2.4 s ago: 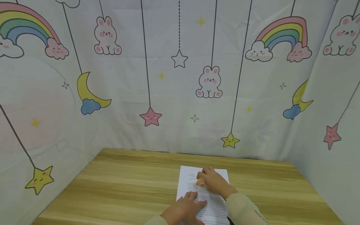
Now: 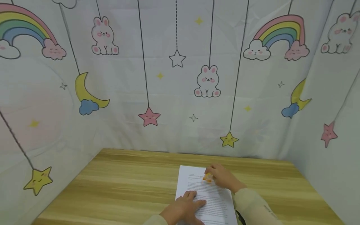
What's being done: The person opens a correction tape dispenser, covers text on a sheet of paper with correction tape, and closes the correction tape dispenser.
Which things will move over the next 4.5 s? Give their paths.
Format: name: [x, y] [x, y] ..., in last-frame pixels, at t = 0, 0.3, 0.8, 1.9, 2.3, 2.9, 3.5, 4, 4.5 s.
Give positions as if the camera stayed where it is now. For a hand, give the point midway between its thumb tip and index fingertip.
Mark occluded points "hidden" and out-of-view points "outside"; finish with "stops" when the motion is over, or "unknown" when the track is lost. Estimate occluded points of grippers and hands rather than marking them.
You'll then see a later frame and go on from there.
orange correction tape dispenser: [208, 178] [210, 177] [212, 178] [218, 179] [218, 181] stops
right hand: [206, 173] [207, 173] [209, 174] [215, 175] [214, 177] [212, 179] stops

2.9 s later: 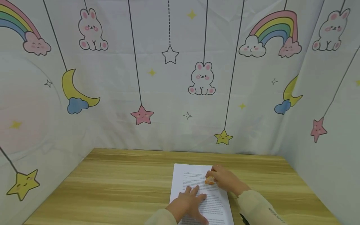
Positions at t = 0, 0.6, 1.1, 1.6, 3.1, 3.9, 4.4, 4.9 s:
orange correction tape dispenser: [210, 181] [210, 181] [211, 181] [212, 181] [217, 182] [220, 182] [223, 182] [225, 178]
right hand: [207, 177] [207, 176] [209, 177] [209, 178] [213, 178] [217, 179] [220, 179] [222, 175]

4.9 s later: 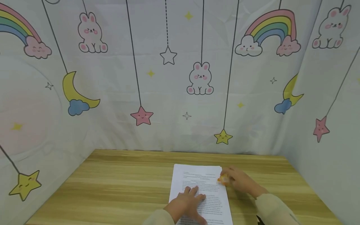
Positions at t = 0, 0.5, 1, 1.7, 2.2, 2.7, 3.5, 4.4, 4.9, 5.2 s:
orange correction tape dispenser: [224, 179] [227, 177] [215, 180] [196, 181] [188, 181] stops
left hand: [202, 206] [201, 207] [196, 208] [192, 210] stops
right hand: [221, 175] [224, 173] [212, 176] [194, 178] [185, 177] [183, 179] stops

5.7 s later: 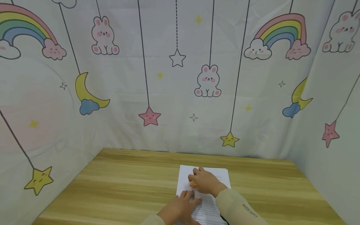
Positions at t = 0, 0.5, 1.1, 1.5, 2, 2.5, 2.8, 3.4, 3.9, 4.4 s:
orange correction tape dispenser: [193, 184] [195, 184] [198, 184] [200, 184] [202, 185] [205, 185] [206, 185] [210, 186] [212, 186] [214, 181]
right hand: [190, 182] [191, 182] [193, 182] [195, 183] [198, 183] [201, 184] [202, 183] [206, 183] [207, 183] [213, 177]

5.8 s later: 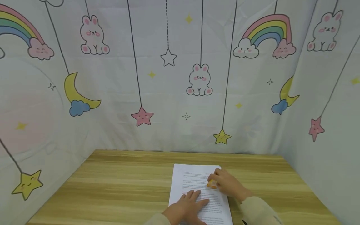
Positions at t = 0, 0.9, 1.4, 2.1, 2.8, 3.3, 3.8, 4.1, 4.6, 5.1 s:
orange correction tape dispenser: [212, 184] [212, 185] [213, 186] [216, 185] [219, 186] [222, 186] [224, 186] [224, 187] [231, 180] [220, 184]
right hand: [210, 180] [207, 182] [209, 182] [213, 182] [216, 182] [220, 183] [223, 183] [223, 183] [229, 177] [218, 180]

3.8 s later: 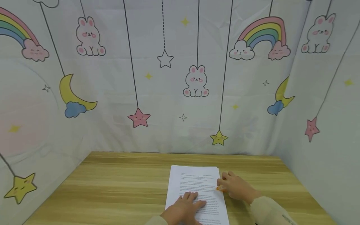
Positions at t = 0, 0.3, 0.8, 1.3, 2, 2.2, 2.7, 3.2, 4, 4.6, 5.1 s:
orange correction tape dispenser: [220, 187] [220, 188] [228, 181] [217, 185] [197, 185] [192, 186] [184, 185] [183, 186] [184, 187] [187, 187] [188, 187]
left hand: [202, 212] [202, 211] [201, 211] [197, 210] [186, 212] stops
right hand: [220, 184] [220, 184] [226, 178] [215, 181] [195, 182] [190, 182] [182, 182] [180, 182] [182, 184] [184, 184] [186, 184]

